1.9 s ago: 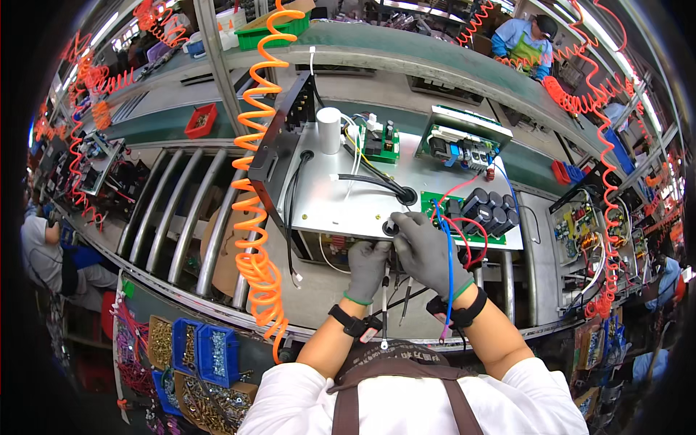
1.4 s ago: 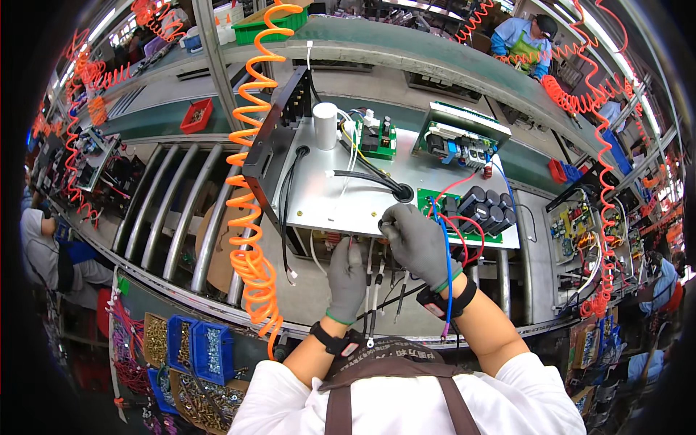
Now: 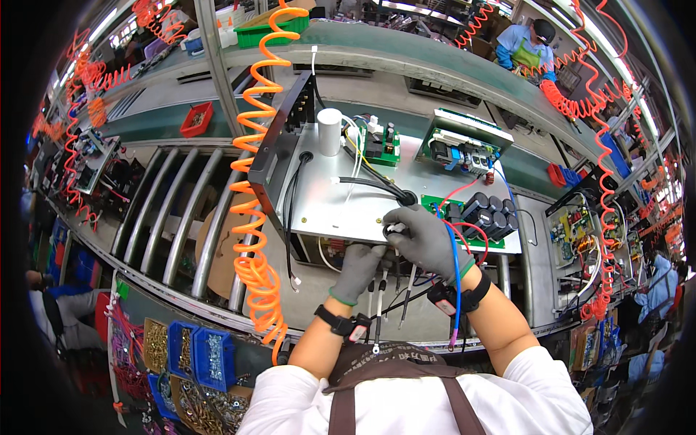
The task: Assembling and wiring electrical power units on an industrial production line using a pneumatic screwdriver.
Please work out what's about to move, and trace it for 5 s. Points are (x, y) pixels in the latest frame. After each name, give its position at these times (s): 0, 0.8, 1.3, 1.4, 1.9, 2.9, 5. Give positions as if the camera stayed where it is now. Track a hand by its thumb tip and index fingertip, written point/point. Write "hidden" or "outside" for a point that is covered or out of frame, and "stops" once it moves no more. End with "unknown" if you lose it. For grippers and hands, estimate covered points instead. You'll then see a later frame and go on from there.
power unit with silver top plate and capacitors: (382, 187) (382, 187) (382, 187) (382, 187) (382, 187) (357, 188) (324, 167)
dull gray pallet: (315, 289) (315, 289) (315, 289) (315, 289) (315, 289) (365, 302) (321, 259)
left hand: (385, 246)/(390, 241) (358, 273)/(356, 263) (364, 254)/(356, 252) (364, 250)/(355, 251) (364, 254)/(359, 241) (204, 225)/(206, 227) (469, 284)/(460, 271)
right hand: (394, 235)/(390, 222) (408, 213)/(408, 204) (400, 182)/(395, 173) (400, 188)/(394, 179) (424, 211)/(425, 199) (450, 269)/(452, 253) (399, 272)/(388, 269)

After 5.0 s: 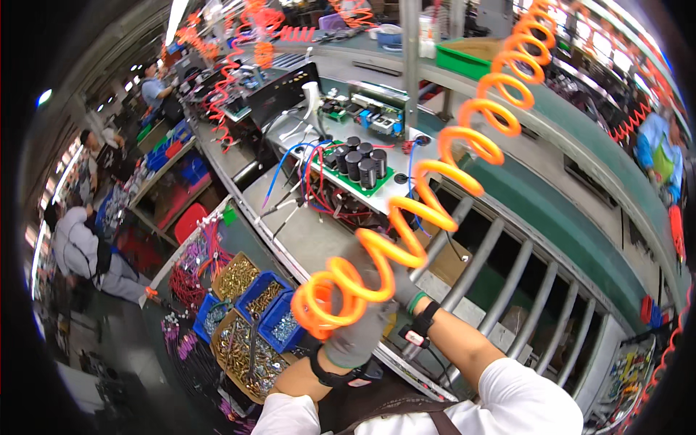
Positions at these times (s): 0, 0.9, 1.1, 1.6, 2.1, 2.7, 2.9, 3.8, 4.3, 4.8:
power unit with finned heat sinks and black panel: (596, 269) (596, 269) (596, 269) (596, 269) (596, 269) hidden hidden (608, 366) (572, 354) (579, 351)
silver metal pallet: (545, 352) (545, 352) (545, 352) (545, 352) (545, 352) (619, 396) (618, 398) (595, 401) (570, 395) (574, 384)
left hand: (396, 308)/(391, 280) (436, 308)/(437, 287) (442, 304)/(441, 281) (597, 403)/(598, 390) unknown
right hand: (367, 268)/(364, 263) (409, 281)/(404, 281) (479, 292)/(474, 294) outside unknown

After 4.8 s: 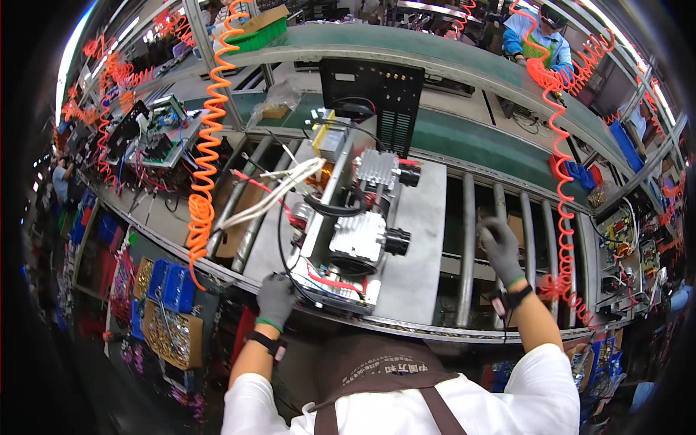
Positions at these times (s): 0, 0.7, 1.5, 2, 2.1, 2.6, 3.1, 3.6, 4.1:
power unit with finned heat sinks and black panel: (346, 207) (354, 209) (341, 186) stops
silver metal pallet: (381, 245) (392, 233) stops
left hand: (295, 297)/(291, 287) (259, 275)/(255, 239) (322, 232)/(328, 197) (321, 228)/(325, 196) (323, 228)/(326, 197) (329, 226)/(330, 194) (328, 228)/(330, 196) (293, 197)/(283, 176) (310, 205)/(303, 186)
right hand: (487, 234)/(487, 226) (377, 127)/(378, 124) (421, 106)/(421, 109) (426, 185)/(437, 187) (432, 167)/(440, 167) (330, 130)/(329, 125) (405, 127)/(403, 123) (459, 196)/(446, 182) (344, 104)/(346, 102)

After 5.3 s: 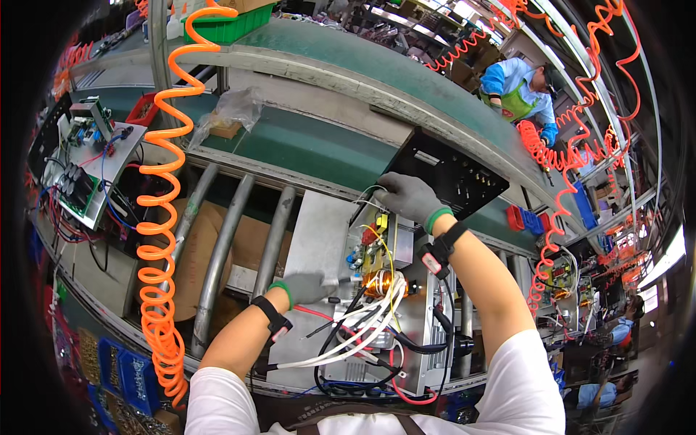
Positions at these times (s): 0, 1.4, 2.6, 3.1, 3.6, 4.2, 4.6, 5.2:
left hand: (334, 291)/(320, 282) (334, 211)/(333, 204) (348, 202)/(350, 193) (355, 211)/(357, 207) (349, 211)/(349, 211) (357, 209)/(358, 208) (343, 199)/(344, 195) (358, 217)/(361, 217)
right hand: (381, 194)/(380, 185) (381, 210)/(383, 205) (365, 228)/(365, 216) (397, 250)/(392, 238) (364, 302)/(345, 275) (390, 203)/(388, 197) (381, 199)/(381, 185) (366, 207)/(371, 202)

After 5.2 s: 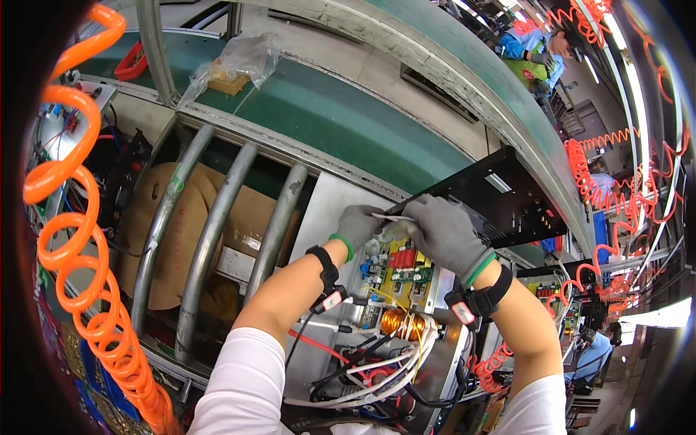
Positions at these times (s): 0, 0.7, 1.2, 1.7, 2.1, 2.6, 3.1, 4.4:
black-sleeved multicolor wire harness: (437, 402) (437, 402) (437, 402) (437, 402) (437, 402) (438, 395) (487, 340) (533, 324)
left hand: (382, 217)/(384, 215) (403, 213)/(406, 206) (411, 175)/(414, 163) (304, 279)/(304, 260) (397, 263)/(410, 232) (376, 256)/(379, 227) (463, 424)/(481, 411) (576, 342)/(560, 322)
right hand: (404, 224)/(410, 216) (511, 160)/(516, 146) (500, 156)/(510, 149) (502, 162)/(510, 145) (559, 323)/(574, 295) (469, 418)/(477, 405) (486, 377)/(491, 366) (445, 356)/(441, 353)

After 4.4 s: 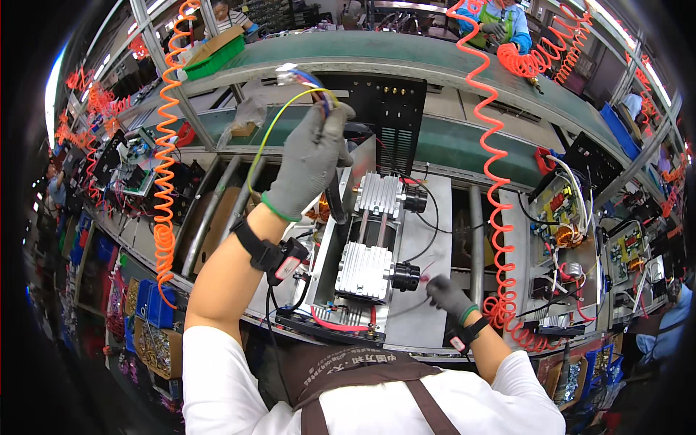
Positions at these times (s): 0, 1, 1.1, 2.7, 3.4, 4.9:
black-sleeved multicolor wire harness: (332, 136) (400, 184) (399, 181) hidden hidden hidden
left hand: (343, 115)/(351, 121) (409, 204)/(402, 184) (408, 205)/(401, 184) (274, 244)/(266, 215) (283, 263)/(284, 257) (286, 235)/(284, 226)
right hand: (429, 286)/(430, 286) (394, 176)/(385, 170) (395, 170)/(385, 168) (467, 260)/(457, 260) (301, 322)/(318, 299) (304, 300)/(326, 276)

